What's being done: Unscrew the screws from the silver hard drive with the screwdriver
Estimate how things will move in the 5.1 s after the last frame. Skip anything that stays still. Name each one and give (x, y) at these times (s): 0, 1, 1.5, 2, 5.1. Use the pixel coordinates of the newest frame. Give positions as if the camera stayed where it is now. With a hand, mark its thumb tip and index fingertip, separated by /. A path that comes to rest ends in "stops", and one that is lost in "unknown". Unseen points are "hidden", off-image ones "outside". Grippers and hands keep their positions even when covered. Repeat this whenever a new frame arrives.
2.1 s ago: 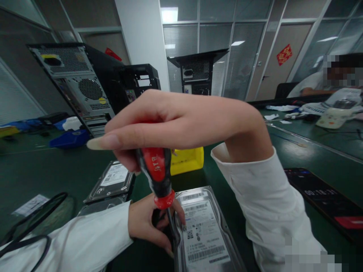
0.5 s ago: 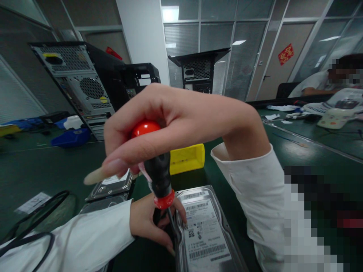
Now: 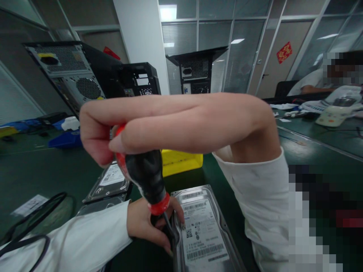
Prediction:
red and black screwdriver: hidden (143, 185) (150, 184) (154, 189) (150, 188)

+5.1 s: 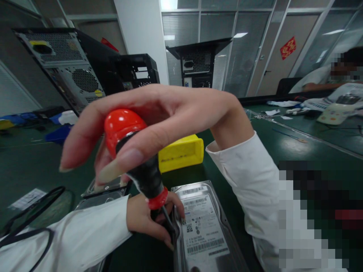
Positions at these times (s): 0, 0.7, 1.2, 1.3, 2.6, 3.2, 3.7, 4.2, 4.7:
red and black screwdriver: hidden hidden hidden hidden hidden hidden hidden (168, 167) (163, 155)
silver hard drive: (204, 229) (204, 228) (204, 229) (204, 229) (205, 230) (205, 230) (204, 228) (201, 221) (194, 203)
left hand: (167, 251)/(181, 218) (170, 252)/(181, 219) (166, 249)/(181, 220) (166, 248)/(181, 220) (169, 251)/(181, 219) (165, 258)/(180, 218) (186, 187)/(182, 177) (186, 195)/(185, 178) (178, 266)/(173, 165)

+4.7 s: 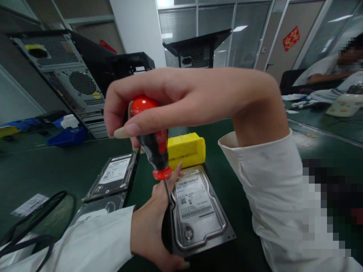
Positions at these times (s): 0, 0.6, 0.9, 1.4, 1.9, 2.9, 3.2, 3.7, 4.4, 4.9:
red and black screwdriver: (158, 159) (153, 163) (152, 163) (153, 159) (151, 158) (152, 160) (148, 160) (146, 157) (149, 158) (142, 162)
left hand: outside/(174, 167) outside/(178, 168) outside/(177, 168) outside/(177, 167) (175, 226)/(176, 195) (179, 224)/(177, 201) stops
right hand: (126, 130)/(113, 136) (116, 139)/(101, 141) (117, 136)/(98, 138) (119, 132)/(103, 133) (123, 124)/(105, 121) (116, 129)/(127, 142) unknown

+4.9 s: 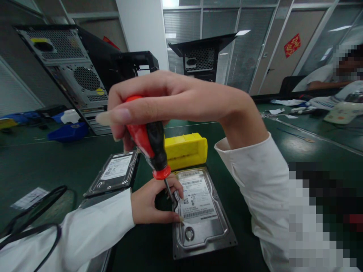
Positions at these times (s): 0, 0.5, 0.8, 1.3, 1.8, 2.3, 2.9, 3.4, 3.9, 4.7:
red and black screwdriver: (157, 157) (162, 156) (163, 155) (156, 156) (157, 161) (153, 163) (147, 163) (161, 154) (153, 157) (166, 153)
right hand: (126, 100)/(119, 137) (129, 120)/(122, 141) (124, 122)/(122, 144) (126, 110)/(119, 134) unknown

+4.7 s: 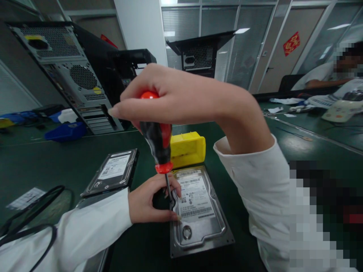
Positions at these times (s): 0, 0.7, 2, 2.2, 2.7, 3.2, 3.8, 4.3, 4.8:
red and black screwdriver: (161, 152) (156, 149) (153, 152) (152, 152) (146, 159) (154, 151) (151, 155) stops
right hand: (106, 111)/(143, 132) (116, 103)/(123, 128) (90, 117)/(133, 126) (95, 97)/(120, 129) (73, 124)/(115, 132) (120, 104)/(124, 126) (97, 132)/(114, 133) unknown

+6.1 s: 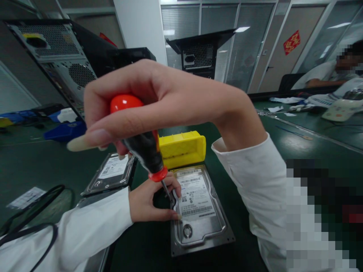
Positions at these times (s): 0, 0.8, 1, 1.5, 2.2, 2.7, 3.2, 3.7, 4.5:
red and black screwdriver: (151, 159) (141, 162) (140, 162) (155, 144) (171, 129) (171, 137) (172, 136) (168, 116) (172, 127)
small screw: hidden hidden hidden (168, 194) (177, 151) (178, 155) hidden hidden hidden
left hand: (180, 218)/(178, 198) (180, 218)/(177, 198) (180, 218)/(178, 198) (179, 218)/(177, 198) (179, 219)/(178, 198) (179, 220)/(179, 198) (179, 220)/(179, 198) (179, 220)/(176, 200) (177, 197)/(174, 186)

